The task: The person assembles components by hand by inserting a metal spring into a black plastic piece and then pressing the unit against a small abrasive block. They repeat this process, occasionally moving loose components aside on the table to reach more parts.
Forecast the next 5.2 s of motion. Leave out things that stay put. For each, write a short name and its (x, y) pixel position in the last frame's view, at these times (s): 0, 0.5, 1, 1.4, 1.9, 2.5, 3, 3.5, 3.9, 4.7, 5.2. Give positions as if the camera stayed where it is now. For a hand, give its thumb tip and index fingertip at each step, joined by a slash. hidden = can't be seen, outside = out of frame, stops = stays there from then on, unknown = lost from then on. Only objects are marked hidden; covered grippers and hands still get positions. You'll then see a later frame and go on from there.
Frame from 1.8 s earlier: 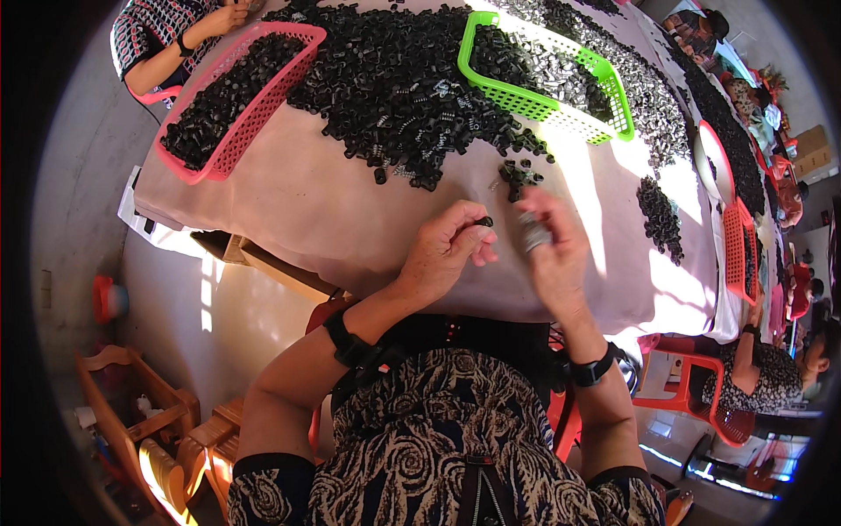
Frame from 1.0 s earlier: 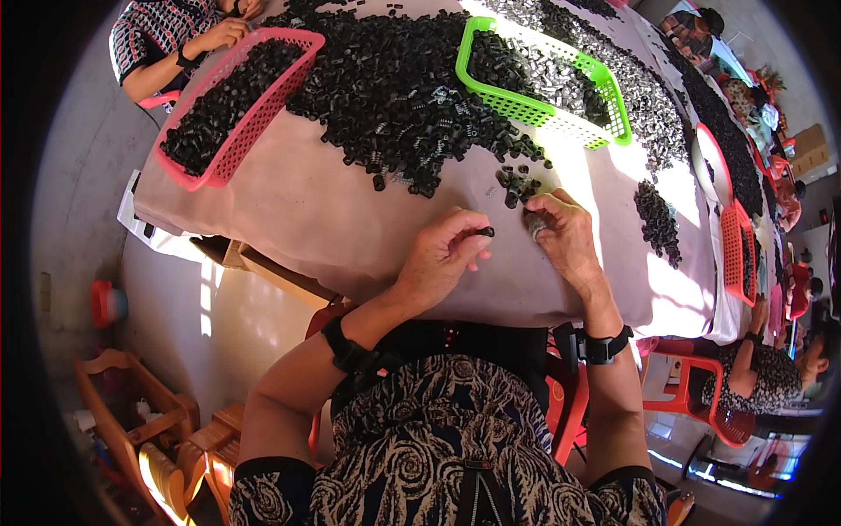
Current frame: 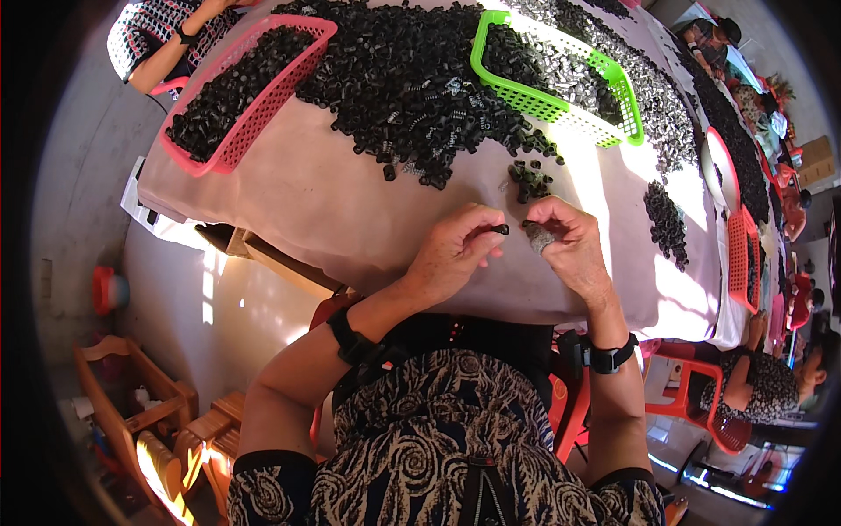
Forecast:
black plastic clip piece: (499, 229) (501, 231) (502, 234) (502, 233) (504, 241) (506, 243) (508, 241) (517, 267) hidden hidden hidden
small black plastic insert: (526, 224) (513, 231) (510, 235) hidden hidden hidden hidden hidden hidden hidden hidden
left hand: (497, 237)/(502, 227) (497, 239)/(505, 228) (498, 240)/(506, 228) (497, 240)/(505, 229) (497, 243)/(506, 235) (492, 246)/(507, 233) (502, 246)/(511, 235) (511, 276)/(524, 263) (485, 221)/(485, 228) (440, 235)/(452, 261) (502, 261)/(492, 252)
right hand: (541, 238)/(531, 219) (540, 247)/(525, 227) (535, 250)/(519, 224) (529, 245)/(515, 217) (532, 258)/(527, 239) (526, 257)/(521, 240) (537, 252)/(530, 242) (521, 274)/(511, 284) (538, 244)/(550, 271) (545, 213)/(546, 220) (559, 208)/(557, 215)

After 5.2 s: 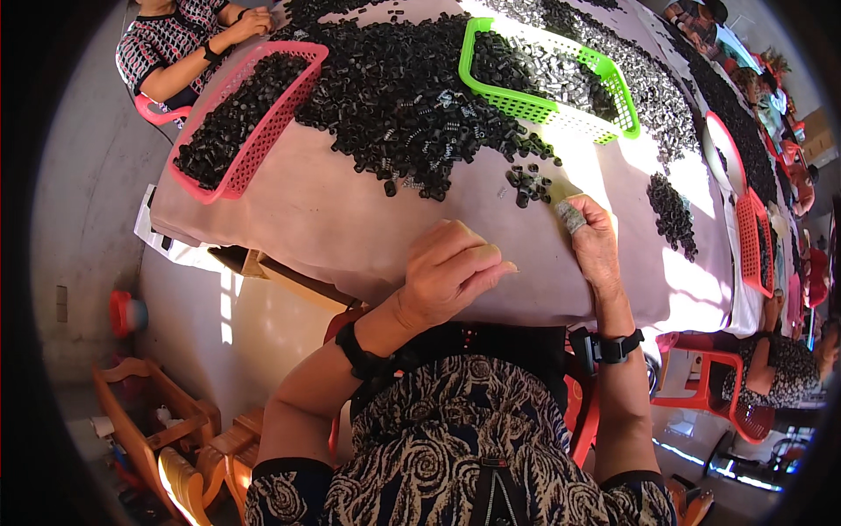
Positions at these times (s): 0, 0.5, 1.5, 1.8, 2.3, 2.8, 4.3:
black plastic clip piece: hidden hidden hidden hidden hidden (501, 223) (485, 217)
left hand: (504, 265)/(492, 257) (511, 289)/(496, 274) (487, 236)/(487, 239) (490, 233)/(487, 232) (494, 238)/(491, 236) (499, 241)/(503, 217) (483, 225)/(492, 219)
right hand: (560, 208)/(559, 215) (563, 209)/(558, 213) (574, 207)/(568, 203) (558, 205)/(555, 191) (538, 218)/(533, 199) (508, 234)/(508, 228) (559, 181)/(549, 168)

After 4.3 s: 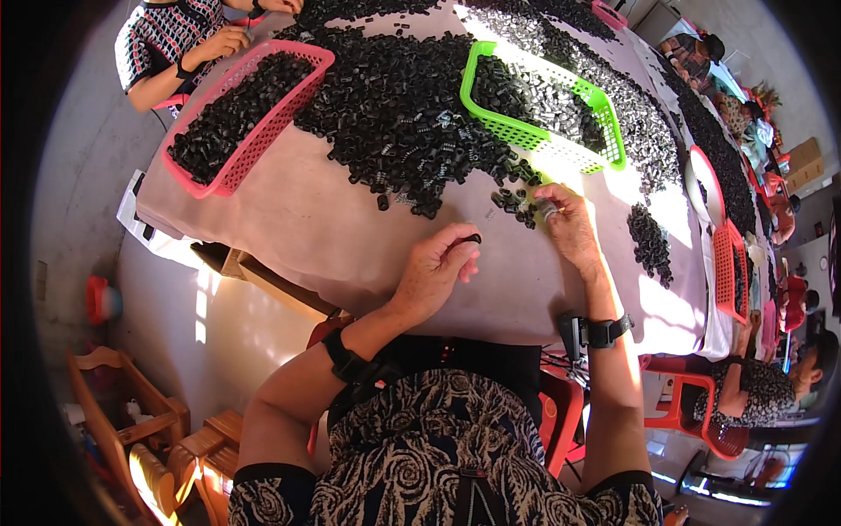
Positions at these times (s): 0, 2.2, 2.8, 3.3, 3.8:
right hand: (545, 207)/(536, 194) (489, 238)/(487, 231) (494, 256)/(490, 235) (508, 254)/(504, 232) (556, 247)/(552, 239)

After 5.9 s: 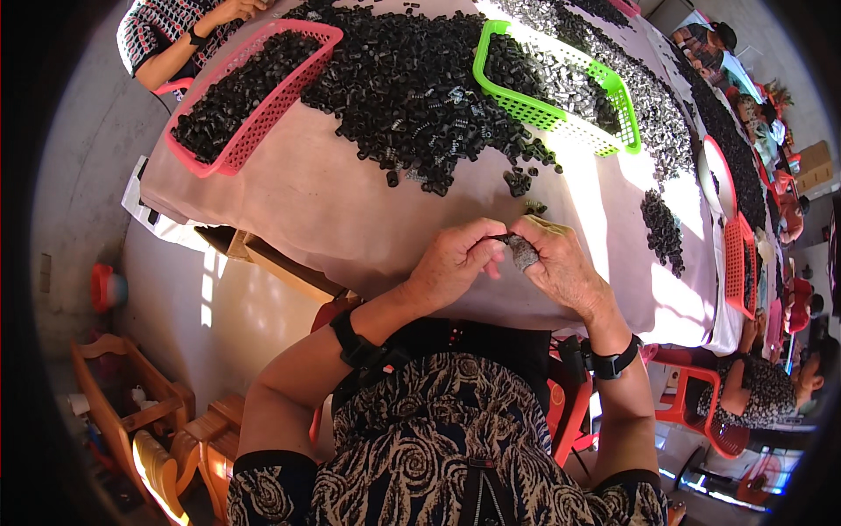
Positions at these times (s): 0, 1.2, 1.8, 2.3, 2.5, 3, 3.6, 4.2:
black plastic clip piece: (502, 238) (511, 254) hidden hidden hidden hidden hidden hidden
left hand: (498, 244)/(505, 237) (503, 258)/(513, 250) (504, 259)/(517, 230) (498, 248)/(508, 239) (497, 246)/(506, 240) (488, 236)/(497, 229) (483, 215)/(488, 203) (474, 210)/(480, 200)
right hand: (528, 253)/(521, 238) (522, 256)/(512, 259) (530, 256)/(541, 284) (575, 174)/(576, 179) (557, 218)/(551, 199) (545, 208)/(539, 197) (502, 228)/(498, 213) (515, 211)/(511, 201)

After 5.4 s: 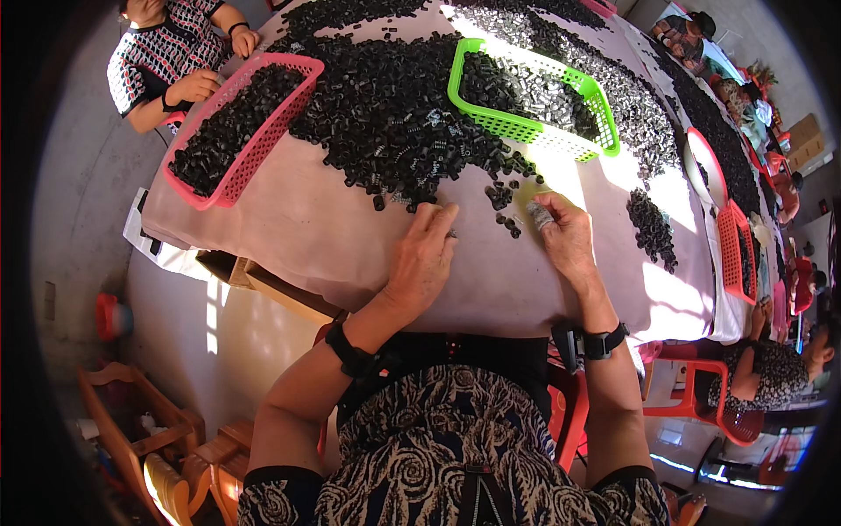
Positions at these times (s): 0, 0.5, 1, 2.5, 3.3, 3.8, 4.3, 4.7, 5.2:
black plastic clip piece: hidden hidden hidden (480, 248) (447, 213) (474, 241) (474, 238) stops
left hand: (448, 237)/(454, 211) (450, 235)/(453, 209) (447, 236)/(451, 214) (477, 255)/(482, 234) (444, 220)/(450, 206) (473, 247)/(481, 237) (471, 246)/(480, 232) stops
right hand: (537, 214)/(534, 207) (525, 216)/(509, 198) (519, 210)/(512, 201) (496, 262)/(486, 238) (543, 231)/(536, 209) (531, 228)/(514, 206) (493, 241)/(489, 227) (491, 252)/(480, 228) (536, 226)/(532, 212)

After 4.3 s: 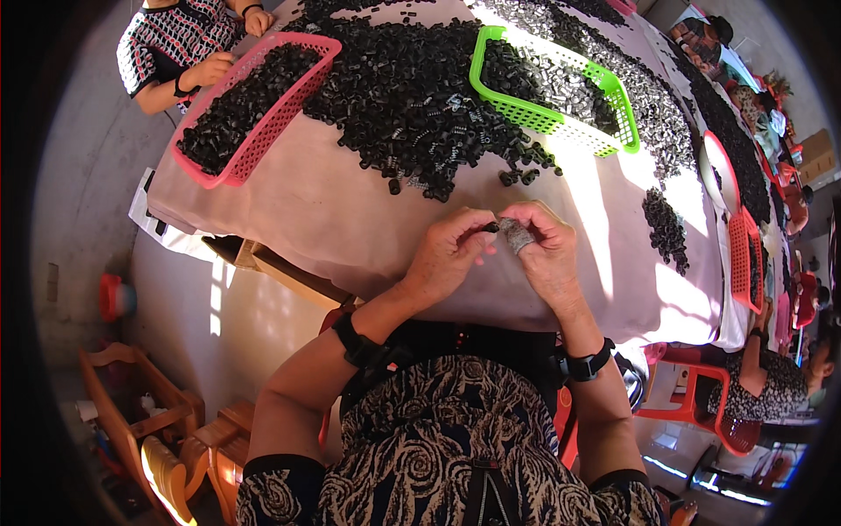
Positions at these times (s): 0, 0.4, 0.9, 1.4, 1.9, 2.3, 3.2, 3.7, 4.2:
small black plastic insert: hidden hidden hidden hidden hidden (525, 220) (505, 229) (505, 236) hidden
right hand: (510, 231)/(507, 217) (508, 242)/(498, 218) (554, 218)/(551, 204) (553, 228)/(548, 215) (538, 226)/(534, 210) (536, 235)/(534, 219) (512, 239)/(510, 227) (526, 247)/(516, 230) (531, 250)/(516, 235)

